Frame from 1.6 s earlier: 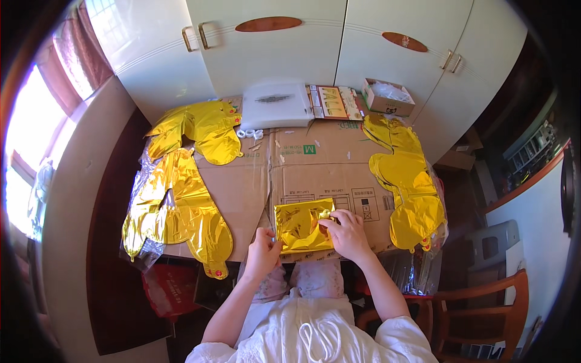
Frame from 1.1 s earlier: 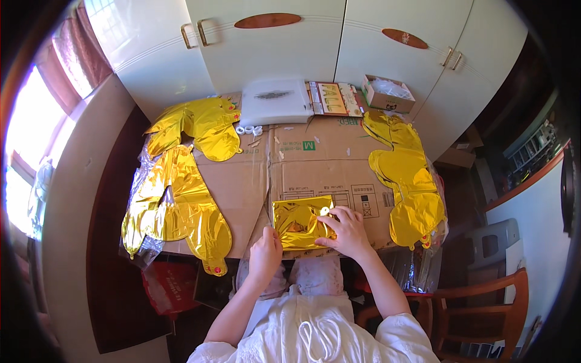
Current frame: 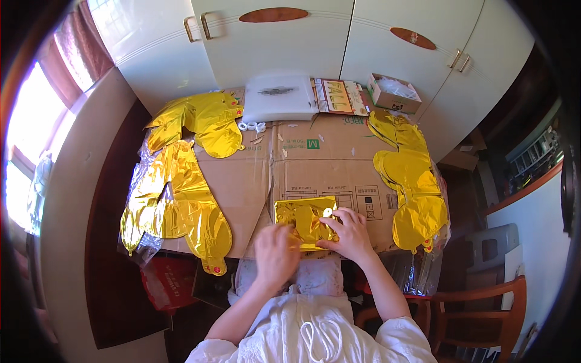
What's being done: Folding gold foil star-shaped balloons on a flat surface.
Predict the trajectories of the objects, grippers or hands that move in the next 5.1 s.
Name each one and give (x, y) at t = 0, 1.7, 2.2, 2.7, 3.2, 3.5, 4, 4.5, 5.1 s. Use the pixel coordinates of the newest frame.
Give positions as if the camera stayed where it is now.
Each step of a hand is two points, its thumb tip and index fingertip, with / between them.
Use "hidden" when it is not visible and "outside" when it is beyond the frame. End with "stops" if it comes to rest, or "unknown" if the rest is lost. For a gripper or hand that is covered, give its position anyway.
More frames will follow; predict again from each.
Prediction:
left hand: (299, 243)/(286, 225) (326, 252)/(311, 218) stops
right hand: (318, 244)/(323, 220) (319, 247)/(323, 219) (324, 245)/(327, 220) (334, 237)/(340, 230) (336, 233)/(344, 226) (334, 237)/(343, 226) (332, 229)/(339, 222) (333, 239)/(346, 229) (323, 259)/(321, 237)

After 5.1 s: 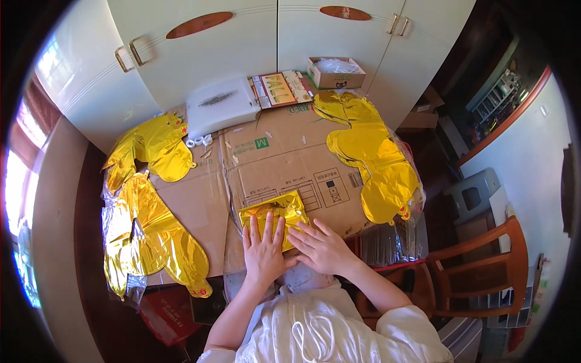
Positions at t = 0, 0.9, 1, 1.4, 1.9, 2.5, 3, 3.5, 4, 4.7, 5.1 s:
folded gold foil balloon: (275, 222) (279, 233) (280, 237) (281, 225) (274, 186) (275, 196) stops
left hand: (298, 255)/(281, 219) (264, 268)/(267, 244) (261, 269)/(265, 249) (258, 239)/(260, 230) (252, 179)/(250, 183) (296, 208)/(280, 181) (297, 211)/(279, 182) stops
right hand: (301, 255)/(293, 234) (310, 252)/(305, 249) (309, 252)/(306, 250) (305, 228)/(305, 219) (293, 168)/(298, 155) (299, 182)/(301, 170) (301, 185)/(294, 167) (300, 169)/(294, 165) (296, 173)/(286, 167) (297, 170)/(298, 166) (302, 175)/(298, 171)

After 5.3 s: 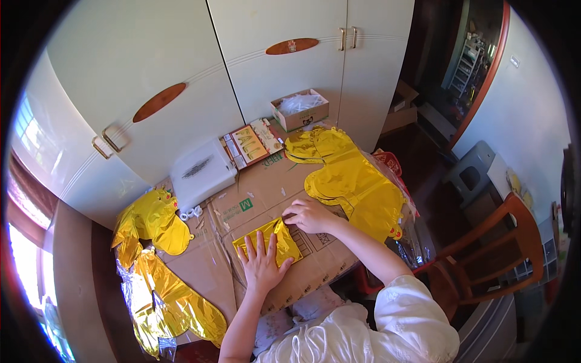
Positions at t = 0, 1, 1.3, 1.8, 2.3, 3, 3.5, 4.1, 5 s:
right hand: (293, 222)/(287, 223) (283, 221)/(275, 220) (285, 221)/(279, 219) (284, 221)/(279, 216) (283, 219)/(282, 219) (278, 224)/(282, 215) (288, 222)/(287, 219) (299, 231)/(290, 228) (276, 218)/(275, 215)

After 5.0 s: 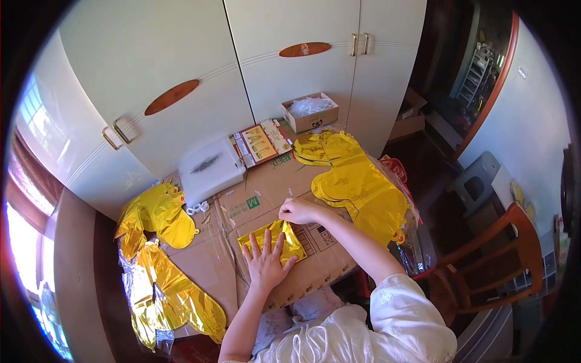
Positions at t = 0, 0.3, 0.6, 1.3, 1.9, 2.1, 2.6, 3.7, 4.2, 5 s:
folded gold foil balloon: (272, 247) (273, 250) (274, 246) (267, 226) (267, 227) (274, 244) stops
left hand: (295, 257)/(280, 234) (294, 257)/(274, 232) (289, 254)/(264, 230) (254, 253)/(243, 241) (252, 254)/(244, 239) (253, 279)/(257, 265) (292, 254)/(293, 233) (301, 265)/(300, 238) (297, 267)/(291, 234) (289, 253)/(289, 233)
right hand: (281, 217)/(279, 214) (280, 224)/(280, 217) (280, 228)/(279, 221) (293, 236)/(288, 232) (297, 234)/(290, 213) (313, 250)/(299, 243) (313, 267)/(310, 261) (317, 256)/(310, 251) (311, 246)/(302, 239) (308, 249)/(310, 246)

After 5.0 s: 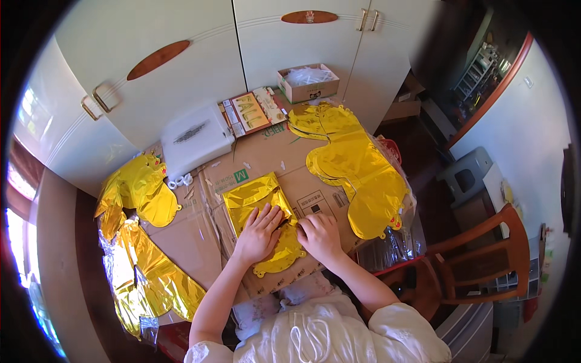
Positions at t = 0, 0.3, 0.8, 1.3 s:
right hand: (300, 229)/(303, 226) (299, 231)/(302, 232) (298, 233)/(301, 234) (296, 206)/(293, 204)

